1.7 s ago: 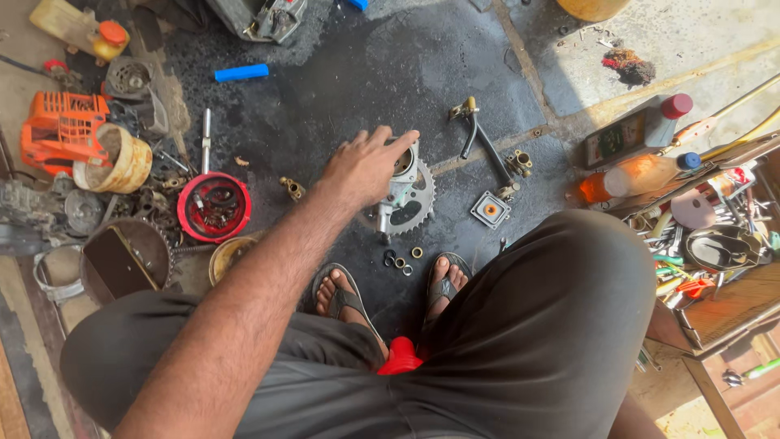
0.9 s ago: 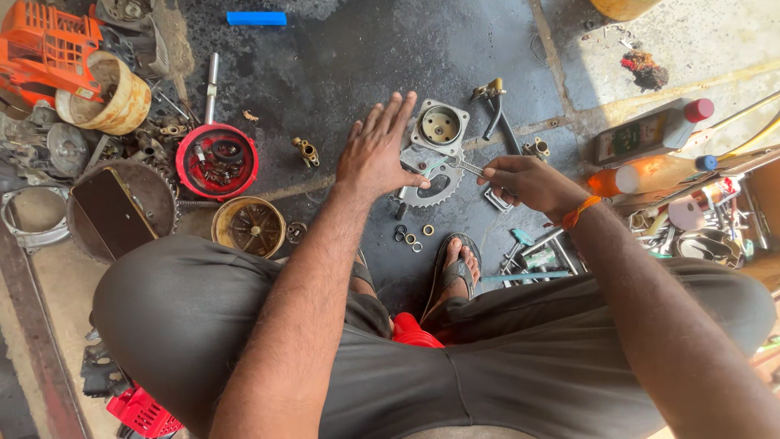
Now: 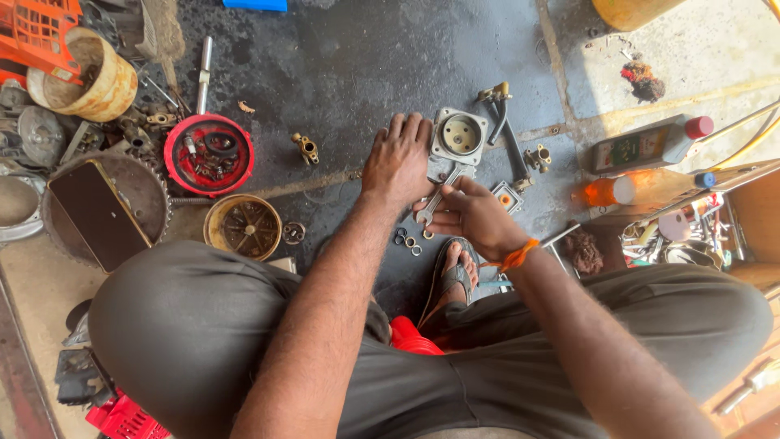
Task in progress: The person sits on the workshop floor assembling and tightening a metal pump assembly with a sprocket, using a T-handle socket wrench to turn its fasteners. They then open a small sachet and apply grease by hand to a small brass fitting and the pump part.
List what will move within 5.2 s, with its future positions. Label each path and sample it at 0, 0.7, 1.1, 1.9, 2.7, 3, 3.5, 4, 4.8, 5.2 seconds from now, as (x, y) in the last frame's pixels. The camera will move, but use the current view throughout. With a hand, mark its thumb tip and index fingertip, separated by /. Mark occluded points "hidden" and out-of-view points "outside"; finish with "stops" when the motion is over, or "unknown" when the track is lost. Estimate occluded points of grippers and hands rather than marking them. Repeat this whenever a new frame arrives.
small steel open-ended spanner: (438, 198) (498, 156) (484, 171) (486, 161) (455, 193) (464, 190) (479, 170) hidden hidden (470, 169)
right hand: (443, 190)/(437, 195) (489, 162)/(481, 163) (485, 174)/(471, 176) (487, 161)/(480, 166) (461, 167)/(459, 174) (468, 175)/(457, 184) (475, 167)/(471, 184) (467, 164)/(467, 181) (454, 166)/(446, 181) (463, 163)/(458, 181)

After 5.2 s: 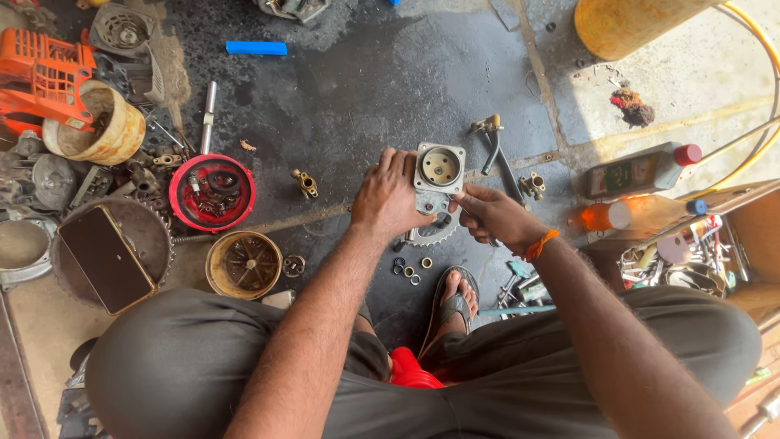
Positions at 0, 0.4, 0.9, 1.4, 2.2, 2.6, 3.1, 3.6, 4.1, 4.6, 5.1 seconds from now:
grey metal pump assembly: (434, 178) (437, 180) (441, 184) (437, 178) (436, 186) (438, 186) (443, 192) (428, 192) stops
small steel open-ended spanner: (463, 202) (470, 209) (479, 217) (486, 225) (488, 229) (483, 237) (482, 234) (481, 231) (476, 220) (477, 200) hidden
left hand: (429, 221)/(411, 158) (433, 221)/(412, 160) (429, 226)/(416, 163) (462, 208)/(392, 151) (444, 222)/(405, 151) (451, 218)/(406, 164) (457, 215)/(411, 169) (417, 233)/(407, 136) (427, 230)/(415, 153) (434, 239)/(416, 157) (430, 236)/(415, 151)
right hand: (456, 196)/(452, 214) (459, 199)/(463, 212) (455, 206)/(450, 227) (481, 214)/(478, 226) (465, 204)/(460, 219) (462, 207)/(462, 230) (464, 211)/(458, 234) (476, 229)/(475, 236) (471, 219)/(466, 218) (466, 208)/(466, 212) (474, 213)/(467, 218)

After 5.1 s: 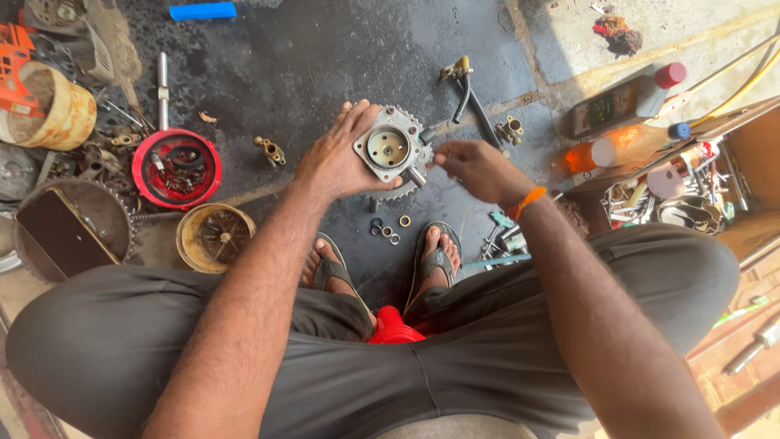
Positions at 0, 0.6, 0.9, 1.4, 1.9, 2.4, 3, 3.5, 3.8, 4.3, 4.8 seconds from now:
small steel open-ended spanner: hidden hidden hidden (438, 145) (430, 140) (404, 197) (407, 212) (436, 148) (429, 148) (429, 145) (407, 204)
right hand: (438, 162)/(434, 168) (426, 149)/(427, 145) (416, 168)/(417, 173) (433, 149)/(428, 143) (418, 148)/(432, 140) (398, 186)/(391, 191) (409, 213)/(411, 220) (446, 143)/(436, 157) (433, 140)/(427, 146) (434, 139)/(423, 140) (407, 193)/(402, 196)

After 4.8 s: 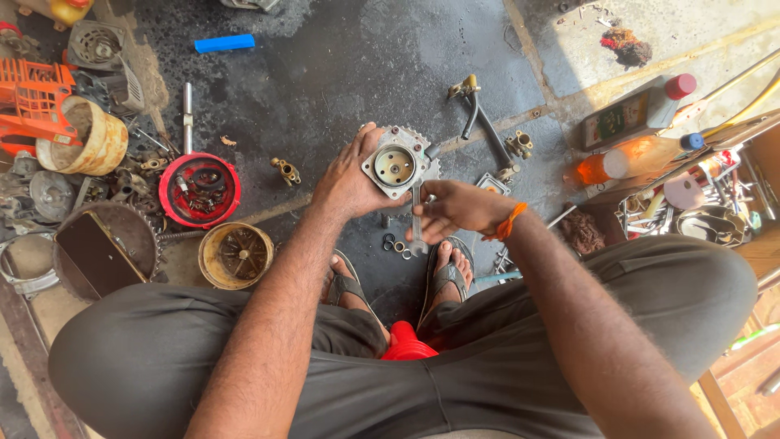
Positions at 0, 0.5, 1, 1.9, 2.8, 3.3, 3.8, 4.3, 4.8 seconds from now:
small steel open-ended spanner: (417, 219) (440, 165) (434, 185) (423, 220) (438, 150) (435, 165) (432, 179) (429, 194) (435, 173)
left hand: (407, 201)/(374, 123) (405, 204)/(376, 125) (406, 202)/(376, 125) (414, 202)/(380, 134) (408, 212)/(381, 119) (399, 224)/(390, 129) (405, 221)/(395, 130) (410, 212)/(401, 129) (399, 212)/(395, 131)
right hand: (416, 210)/(412, 212) (441, 156)/(436, 163) (430, 155)/(428, 158) (421, 202)/(416, 211) (426, 163)/(427, 157) (436, 180)/(428, 164) (428, 191)/(447, 192) (431, 191)/(451, 200) (429, 179)/(444, 169)

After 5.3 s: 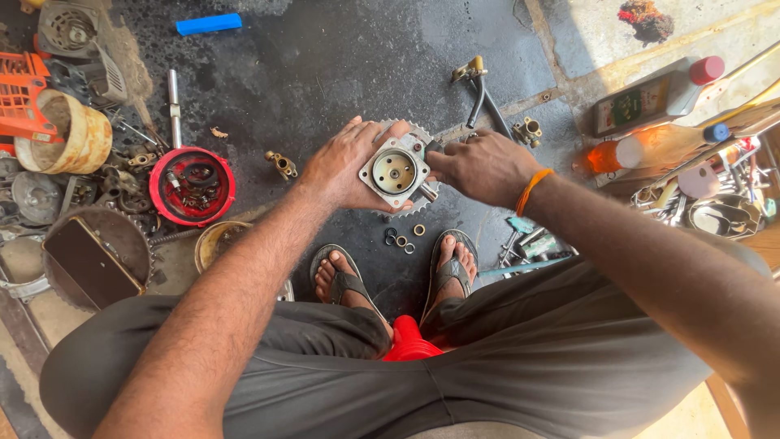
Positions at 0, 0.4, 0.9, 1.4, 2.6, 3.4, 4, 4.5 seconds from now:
grey metal pump assembly: (397, 172) (398, 175) (403, 173) (398, 168) (394, 146) (369, 205) (380, 202) (374, 198)
small steel open-ended spanner: hidden hidden hidden (480, 201) (480, 224) stops
left hand: (403, 217)/(387, 126) (403, 215)/(404, 122) (409, 218)/(406, 127) (408, 217)/(397, 107) (287, 139)/(231, 108) (349, 156)/(363, 159) (351, 153)/(360, 156) (353, 147)/(365, 150)
right hand: (431, 185)/(445, 170) (434, 185)/(436, 167) (436, 190)/(445, 189) (476, 204)/(479, 202) (444, 126)/(437, 135) (431, 236)/(440, 211) (431, 226)/(433, 235) (421, 242)/(415, 274)

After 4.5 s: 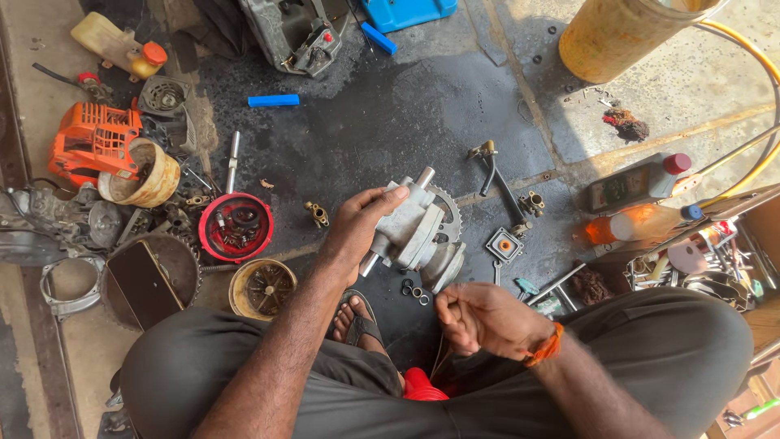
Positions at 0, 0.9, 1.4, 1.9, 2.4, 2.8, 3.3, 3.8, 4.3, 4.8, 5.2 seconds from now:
grey metal pump assembly: (414, 234) (419, 240) (427, 228) (430, 207) (424, 209) (422, 212) stops
left hand: (399, 194)/(402, 200) (407, 204)/(400, 204) (419, 184)/(390, 183) (381, 157)/(355, 155) (376, 161)/(353, 158) (314, 139)/(299, 141) (183, 288)/(171, 263) (194, 328)/(166, 306) (222, 311)/(183, 287) (142, 361)/(150, 339) outside
right hand: (445, 281)/(439, 309) (445, 288)/(437, 313) (451, 249)/(433, 250) (443, 225)/(432, 232) (430, 228)/(423, 231) (422, 233)/(435, 233) (618, 260)/(626, 238) (616, 311)/(657, 284) (452, 312)/(458, 313) (395, 316)/(400, 316) (419, 285)/(420, 284)

